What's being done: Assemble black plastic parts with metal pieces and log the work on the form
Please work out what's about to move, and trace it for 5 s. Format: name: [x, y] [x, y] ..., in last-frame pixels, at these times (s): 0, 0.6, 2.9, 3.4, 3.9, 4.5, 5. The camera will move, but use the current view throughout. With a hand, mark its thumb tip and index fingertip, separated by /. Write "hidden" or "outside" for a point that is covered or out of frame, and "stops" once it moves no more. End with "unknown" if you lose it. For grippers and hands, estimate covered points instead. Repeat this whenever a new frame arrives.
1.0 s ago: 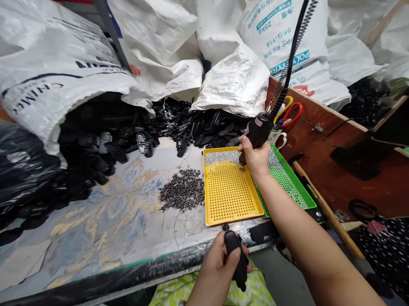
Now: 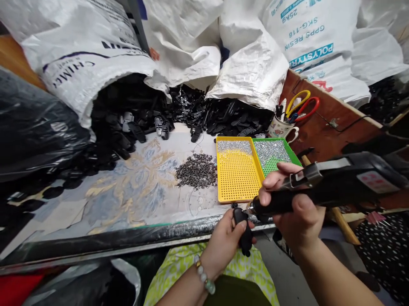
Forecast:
black electric screwdriver: [329, 183] [335, 190] hidden hidden [292, 113] [280, 122] [275, 123]
black plastic assembly with knobs: [242, 228] [238, 231] hidden hidden [238, 155] [231, 157] [230, 157]
left hand: [249, 221]/[246, 216] [240, 225]/[243, 226] unknown
right hand: [298, 197]/[284, 168] [311, 199]/[295, 168] unknown

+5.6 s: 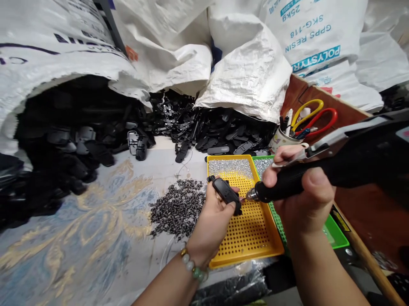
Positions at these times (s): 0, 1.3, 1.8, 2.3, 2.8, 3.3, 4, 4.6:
black electric screwdriver: [339, 166] [312, 221] [313, 199] [315, 171] [315, 171] [315, 171] [315, 171] [408, 205]
black plastic assembly with knobs: [226, 193] [221, 192] [128, 213] [1, 242] outside outside outside outside
left hand: [239, 200]/[231, 183] [230, 203]/[223, 182] outside [32, 243]/outside outside/[167, 268] outside/[168, 274] outside/[184, 268] outside/[234, 284]
right hand: [310, 169]/[289, 156] [380, 228]/[333, 176] unknown

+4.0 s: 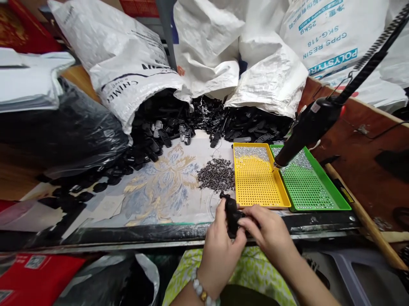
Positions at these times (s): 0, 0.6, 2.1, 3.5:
black electric screwdriver: [310, 128] [357, 146] [373, 173] [350, 229]
black plastic assembly with knobs: [231, 215] [258, 233] [264, 233] [261, 232]
left hand: [240, 227]/[224, 199] [267, 246]/[255, 215] [272, 236]/[262, 217] [277, 245]/[268, 218]
right hand: [246, 220]/[244, 213] [322, 149]/[323, 144] [341, 168]/[341, 164] [311, 239]/[305, 218]

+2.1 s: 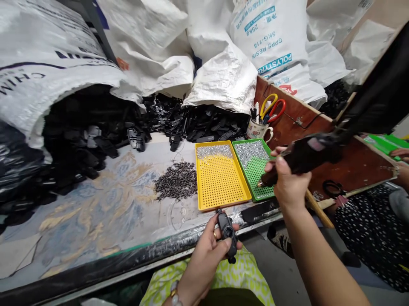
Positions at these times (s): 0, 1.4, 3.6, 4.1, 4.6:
black electric screwdriver: [302, 158] [283, 214] hidden [241, 158] hidden
oblong black plastic shell: hidden hidden hidden [103, 218] [117, 221]
left hand: [232, 234]/[226, 215] [234, 243]/[228, 216] outside [82, 245]/[90, 228] outside
right hand: [278, 158]/[279, 154] [248, 235]/[243, 215] unknown

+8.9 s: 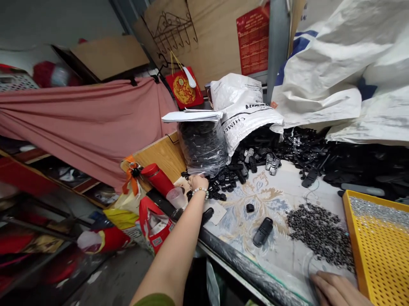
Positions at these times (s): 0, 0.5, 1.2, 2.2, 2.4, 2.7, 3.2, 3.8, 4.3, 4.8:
oblong black plastic shell: [263, 232] [263, 232] [265, 229] [270, 256] [268, 250] [247, 244] [261, 236] [240, 222] [234, 223] [234, 223]
left hand: [205, 172]/[201, 171] [219, 164]/[215, 163] [264, 225]/[262, 215] [282, 244]/[280, 241] [277, 237]/[276, 234] [257, 233]/[256, 230] [266, 238]/[267, 227] [243, 221]/[243, 211] [283, 215]/[286, 204] [291, 215]/[293, 210]

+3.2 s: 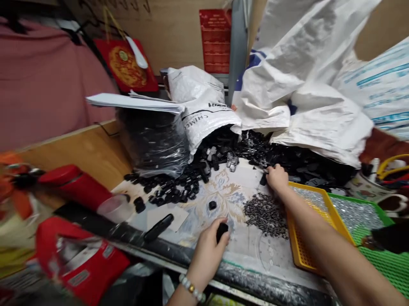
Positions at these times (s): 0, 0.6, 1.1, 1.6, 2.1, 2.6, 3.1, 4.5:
oblong black plastic shell: [222, 231] [202, 224] [196, 226] stops
black plastic sprue with small parts: hidden hidden hidden hidden [257, 168] [253, 180] [249, 269] [248, 266]
left hand: [227, 232]/[227, 221] [205, 221]/[205, 211] [241, 207]/[243, 197] [247, 206]/[248, 201] [245, 204]/[247, 201] [245, 203]/[237, 187] [248, 266]/[265, 281] [248, 256]/[253, 257]
right hand: [265, 173]/[265, 170] [227, 195]/[227, 196] [263, 164]/[264, 167] [265, 153]/[266, 155] [273, 158]/[273, 163] [266, 189]/[263, 198] [267, 258]/[257, 242] [261, 253]/[258, 257]

